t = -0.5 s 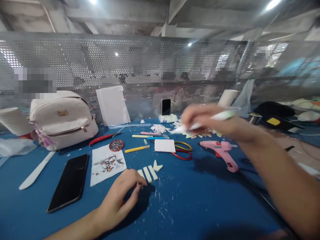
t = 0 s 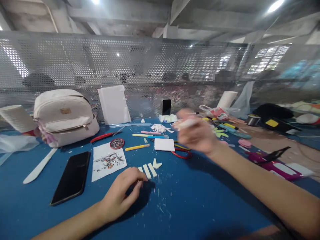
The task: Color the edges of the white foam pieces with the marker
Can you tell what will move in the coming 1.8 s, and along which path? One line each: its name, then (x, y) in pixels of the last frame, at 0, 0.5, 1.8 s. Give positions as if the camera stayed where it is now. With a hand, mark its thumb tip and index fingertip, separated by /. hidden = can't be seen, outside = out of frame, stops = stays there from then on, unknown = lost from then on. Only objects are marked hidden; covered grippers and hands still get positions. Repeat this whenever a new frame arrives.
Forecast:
white marker with green ends: (187, 124) (183, 135) (197, 147)
left hand: (139, 181)/(147, 184) (141, 180)/(148, 183) (167, 171)/(164, 161)
right hand: (184, 108)/(180, 135) (172, 127)/(184, 138) (192, 138)/(188, 143)

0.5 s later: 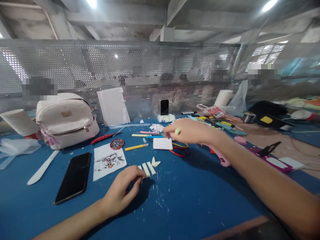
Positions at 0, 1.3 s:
white marker with green ends: (177, 133) (191, 144)
left hand: (139, 177)/(147, 179) (164, 169)/(162, 159)
right hand: (166, 126)/(178, 136) (186, 136)/(182, 141)

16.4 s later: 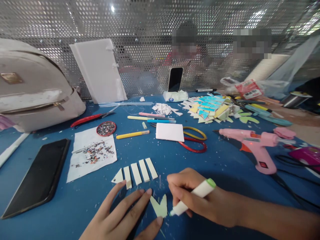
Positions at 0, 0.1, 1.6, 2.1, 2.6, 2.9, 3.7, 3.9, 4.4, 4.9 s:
white marker with green ends: (193, 197) (191, 195) (190, 186) (191, 187) (195, 180) (200, 163) (208, 159) (209, 155) (204, 154) (204, 154)
V-shaped foam piece: hidden hidden (160, 208) (160, 208) (162, 209) (167, 204) (163, 197) (163, 195) (156, 194) hidden
right hand: (169, 189)/(185, 204) (169, 186)/(183, 202) (168, 178)/(179, 199) (170, 173)/(179, 198) (179, 163)/(180, 189) (188, 148)/(185, 168) (200, 146)/(194, 162) (201, 142)/(195, 157) (195, 140)/(190, 157) (195, 141)/(192, 158)

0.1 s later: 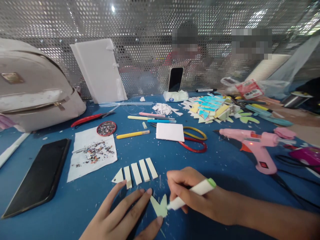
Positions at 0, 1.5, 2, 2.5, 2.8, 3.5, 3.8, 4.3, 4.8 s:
white marker with green ends: (191, 195) (191, 186) (191, 187) (196, 179) (200, 163) (209, 159) (209, 155) (205, 154) (204, 154)
V-shaped foam piece: hidden (160, 207) (160, 207) (162, 209) (167, 203) (164, 197) (163, 195) (156, 194) hidden
right hand: (170, 186)/(183, 201) (169, 178)/(179, 199) (171, 173)/(179, 198) (179, 163)/(181, 189) (189, 148)/(185, 168) (200, 146)/(194, 162) (201, 142)/(195, 157) (196, 140)/(191, 157) (195, 141)/(192, 158)

